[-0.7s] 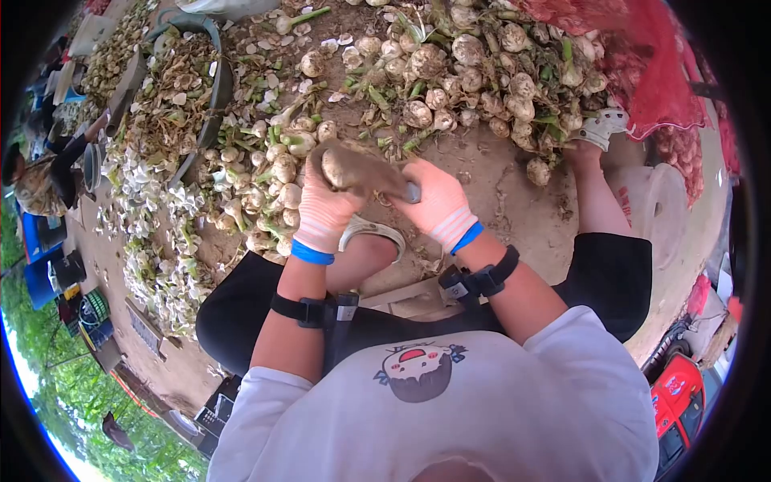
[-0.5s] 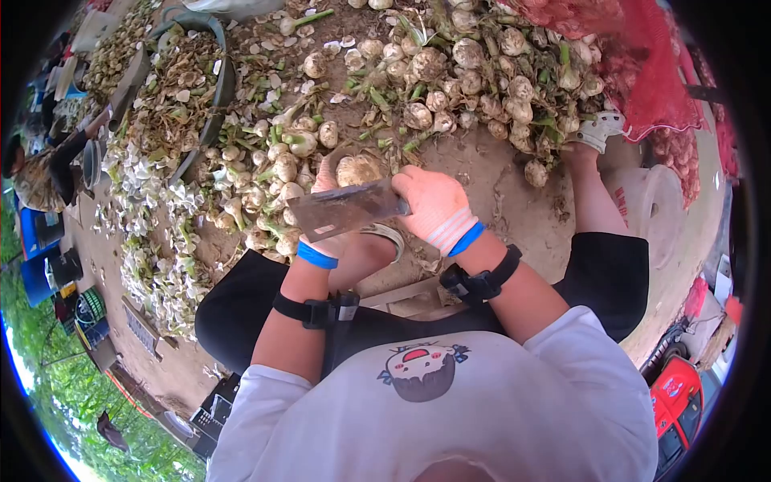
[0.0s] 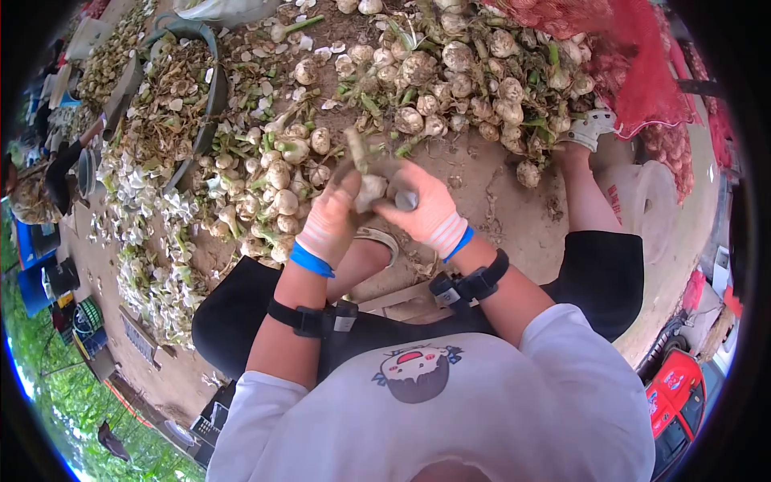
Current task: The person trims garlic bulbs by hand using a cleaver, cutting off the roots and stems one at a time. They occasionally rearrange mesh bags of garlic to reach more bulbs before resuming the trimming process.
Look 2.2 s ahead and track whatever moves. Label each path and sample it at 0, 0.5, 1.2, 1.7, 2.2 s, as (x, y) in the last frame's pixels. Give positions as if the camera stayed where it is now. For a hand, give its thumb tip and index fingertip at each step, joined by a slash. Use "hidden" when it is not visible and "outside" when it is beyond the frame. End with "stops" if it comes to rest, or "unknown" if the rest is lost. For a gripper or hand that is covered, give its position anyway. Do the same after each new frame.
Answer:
metal cleaver: (395, 187) (481, 78) (348, 215) (414, 137) (463, 103)
garlic bulb: (510, 90) (516, 87) (353, 176) (345, 177) hidden
left hand: (364, 190)/(356, 163) (325, 205)/(291, 175) (366, 182)/(347, 154) (380, 195)/(350, 152) (328, 175)/(276, 157)
right hand: (380, 209)/(388, 195) (490, 114)/(503, 106) (397, 214)/(399, 197) (420, 186)/(428, 179) (499, 128)/(503, 110)

